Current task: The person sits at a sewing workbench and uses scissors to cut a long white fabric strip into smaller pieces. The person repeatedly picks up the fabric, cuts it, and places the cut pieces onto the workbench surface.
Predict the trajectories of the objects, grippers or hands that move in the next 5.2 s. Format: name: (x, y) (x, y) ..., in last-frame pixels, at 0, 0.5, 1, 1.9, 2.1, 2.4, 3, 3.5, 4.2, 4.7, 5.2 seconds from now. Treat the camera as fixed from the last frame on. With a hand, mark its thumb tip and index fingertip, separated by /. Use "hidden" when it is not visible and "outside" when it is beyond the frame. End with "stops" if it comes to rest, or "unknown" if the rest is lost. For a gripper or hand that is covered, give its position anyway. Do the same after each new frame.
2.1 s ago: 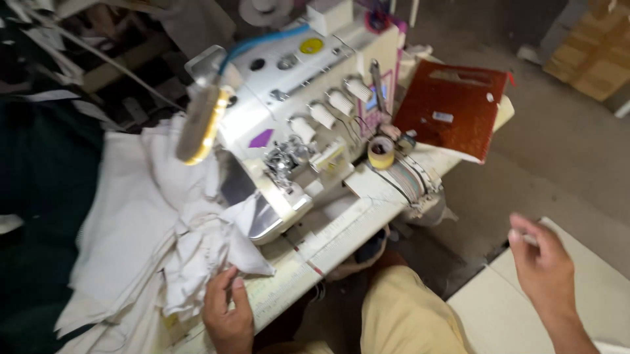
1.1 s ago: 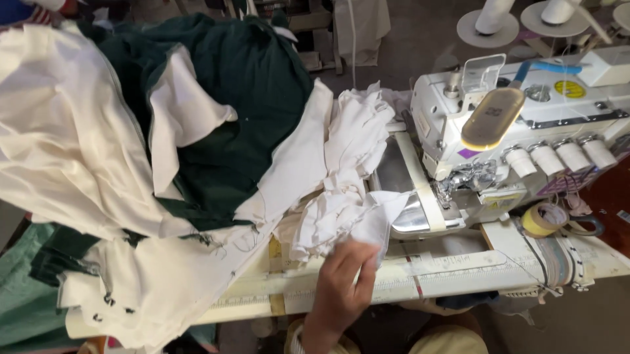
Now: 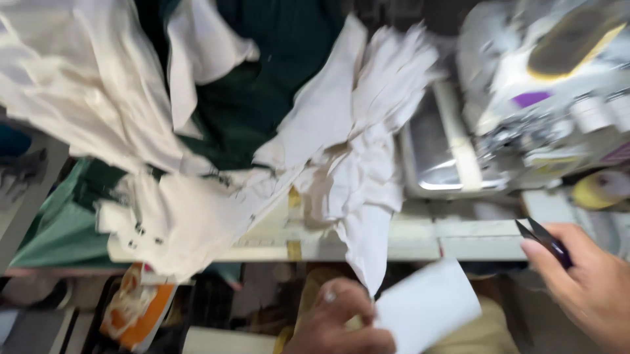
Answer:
black thread snips: (544, 242) (368, 323) (348, 324) (348, 315) (350, 315) (380, 294) (349, 344) (362, 326) (354, 292) (358, 256) (436, 252)
long white fabric strip: (359, 182) (365, 189) (366, 183) (371, 191) (371, 190) (372, 192) (363, 187) (369, 184) (375, 169) (374, 175) (374, 175)
bunch of white fabric pieces: hidden hidden hidden hidden hidden hidden hidden hidden (331, 285) (333, 306) outside
left hand: (382, 346)/(383, 345) outside (340, 329)/(334, 291) (339, 345)/(334, 328) (345, 313)/(335, 286) (338, 342)/(349, 323) outside (340, 336)/(342, 315) (339, 307)/(343, 287) (329, 325)/(333, 305) outside
right hand: (523, 247)/(531, 235) (373, 332)/(378, 316) (353, 334)/(353, 318) (350, 325)/(350, 312) (352, 324)/(353, 310) (378, 309)/(383, 299) outside/(359, 342) (359, 335)/(367, 331) (358, 303)/(363, 298) (363, 263)/(375, 264) (430, 263)/(429, 260)

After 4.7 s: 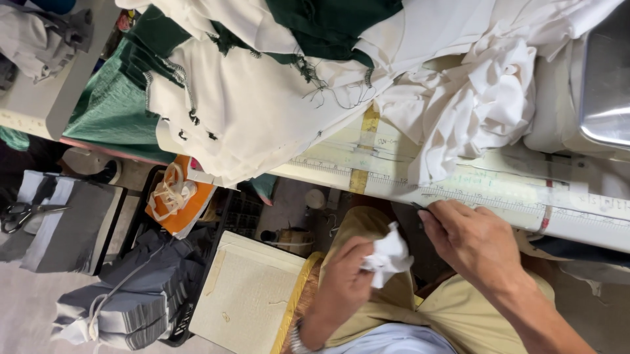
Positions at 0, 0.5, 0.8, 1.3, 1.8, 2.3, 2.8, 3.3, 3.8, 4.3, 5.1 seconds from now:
black thread snips: (421, 207) (504, 220) (492, 227) (526, 242) (404, 258) (445, 229) (431, 247) (451, 260) (384, 292) (383, 286) (373, 269)
long white fabric strip: (468, 108) (468, 108) (468, 108) (460, 104) (468, 111) (470, 102) (469, 118) (453, 127) (445, 142) (445, 140) (451, 138)
bunch of white fabric pieces: (388, 256) (236, 286) (246, 284) stops
bunch of white fabric pieces: hidden hidden hidden hidden hidden (403, 235) (379, 261) (359, 283) (336, 300) (351, 295) (339, 281)
left hand: (369, 268)/(377, 250) (263, 280)/(256, 270) (347, 248)/(341, 233) (390, 231)/(387, 222) (376, 282)/(368, 274) (410, 249)/(406, 235) (415, 245)/(430, 214) (357, 285)/(358, 280) (327, 316)/(346, 306) (357, 321)/(348, 269) (336, 306)/(345, 281)
right hand: (426, 216)/(439, 220) (493, 230)/(490, 225) (483, 231)/(495, 218) (507, 246)/(517, 229) (399, 269)/(415, 265) (440, 246)/(453, 241) (439, 258)/(446, 249) (446, 269)/(462, 259) (383, 299)/(387, 288) (377, 294)/(384, 279) (371, 278)/(384, 275)

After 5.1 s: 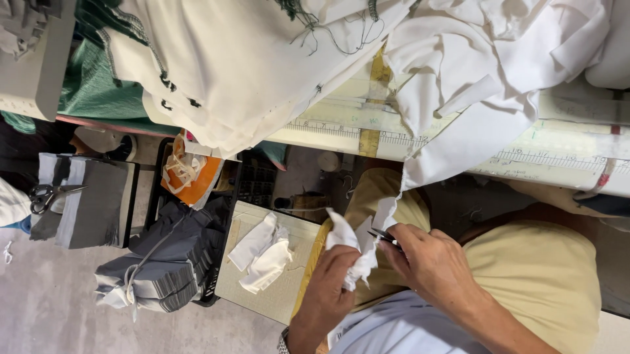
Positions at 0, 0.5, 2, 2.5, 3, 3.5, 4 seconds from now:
black thread snips: (387, 238) (436, 218) (470, 186) (486, 191) (502, 195) (538, 218) (375, 243)
long white fabric strip: (482, 84) (486, 73) (496, 53) (478, 56) (478, 56) (509, 58) (499, 74)
bunch of white fabric pieces: (349, 254) (381, 241) (394, 229) (261, 257) (264, 264) stops
left hand: (348, 276)/(356, 251) (376, 253)/(389, 231) (398, 232)/(401, 219) (270, 262)/(266, 253) (410, 173)/(392, 163) (352, 230)/(342, 226) (346, 254)/(342, 240)
right hand: (385, 247)/(399, 244) (428, 227)/(441, 223) (459, 193)/(474, 180) unknown

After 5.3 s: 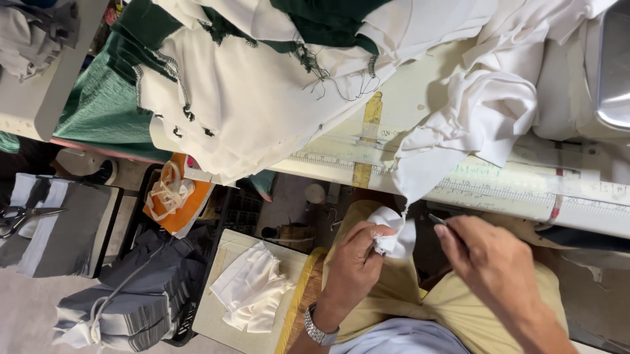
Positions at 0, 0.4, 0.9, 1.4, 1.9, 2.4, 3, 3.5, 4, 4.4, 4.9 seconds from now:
black thread snips: (440, 221) (417, 223) (451, 239) (421, 238) (411, 243) (445, 214) (499, 181) (454, 245) (446, 233) (439, 246) (471, 195)
long white fabric strip: (477, 113) (471, 114) (471, 129) (481, 113) (481, 115) (486, 116) (489, 111) (507, 96) (496, 111) (487, 121) (485, 117)
bunch of white fabric pieces: (392, 234) (386, 235) (420, 244) (410, 268) (397, 275) (400, 237) (288, 296) (252, 289) stops
left hand: (380, 250)/(391, 231) (381, 251)/(392, 231) (397, 251)/(422, 231) (390, 286)/(413, 272) (377, 293)/(402, 278) (380, 273)/(405, 252) (268, 306)/(275, 287) (379, 253)/(379, 235) (423, 243)/(424, 238) (429, 242)/(436, 222) (419, 241)/(434, 235)
right hand: (435, 232)/(445, 228) (414, 230)/(423, 225) (447, 242)/(457, 237) (418, 248)/(430, 240) (410, 253)/(426, 249) (447, 227)/(461, 228) (480, 184)/(499, 172) (443, 255)/(445, 234) (450, 247)/(455, 230) (446, 259)/(450, 248) (472, 205)/(492, 206)

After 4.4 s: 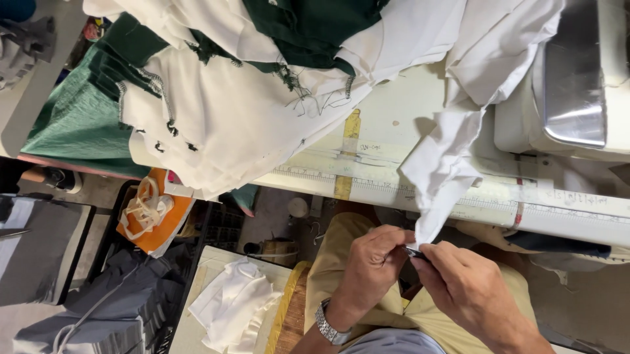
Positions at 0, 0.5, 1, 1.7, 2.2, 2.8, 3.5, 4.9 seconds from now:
black thread snips: (415, 254) (442, 205) (434, 206) (448, 236) (465, 211) (493, 202) hidden (542, 230)
long white fabric strip: (453, 138) (451, 134) (456, 123) (464, 118) (473, 107) (474, 114) (455, 96) (455, 96)
bunch of white fabric pieces: hidden (402, 255) (411, 248) (423, 238) (424, 239) (433, 231) (383, 251) (249, 300)
left hand: (406, 251)/(411, 231) (397, 250)/(410, 243) (418, 221)/(421, 215) (417, 248)/(428, 238) (412, 268)/(426, 253) (422, 241)/(436, 213) (360, 282)/(371, 259) (423, 211)/(421, 206)
right hand: (421, 266)/(425, 256) (443, 214)/(460, 214) (426, 214)/(437, 201) (438, 243)/(457, 236) (455, 217)/(473, 212) (482, 209)/(507, 215) (468, 199)/(475, 201) (527, 230)/(529, 214)

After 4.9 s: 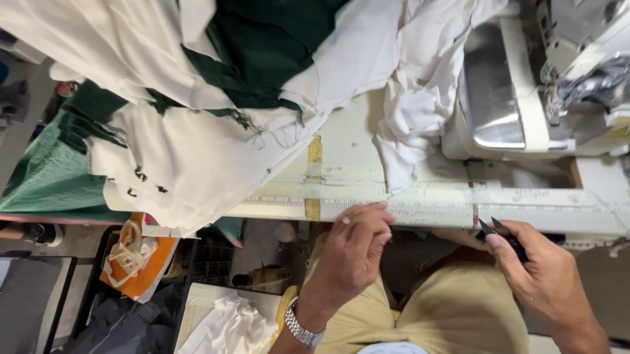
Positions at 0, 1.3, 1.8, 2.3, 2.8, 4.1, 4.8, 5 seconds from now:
black thread snips: (503, 236) (365, 297) (410, 277) (423, 277) (409, 271) (437, 254) (452, 245) (431, 242)
long white fabric strip: (413, 113) (407, 171) (406, 166) (408, 159) (406, 161) (412, 168) (411, 158) (413, 157)
bunch of white fabric pieces: hidden hidden (364, 279) (385, 279) (382, 318) (407, 269) (397, 266) (401, 275)
left hand: (391, 230)/(388, 226) (350, 311)/(341, 294) (360, 300)/(361, 291) (380, 297)/(383, 284) (382, 326)/(382, 312) (394, 274)/(402, 256) (390, 285)/(398, 269) (392, 296)/(400, 278)
right hand: (489, 238)/(490, 223) (364, 308)/(370, 296) (405, 287)/(414, 283) (408, 280)/(416, 268) (401, 281)/(409, 267) (433, 269)/(440, 264) (442, 251)/(454, 249) (426, 248)/(442, 246)

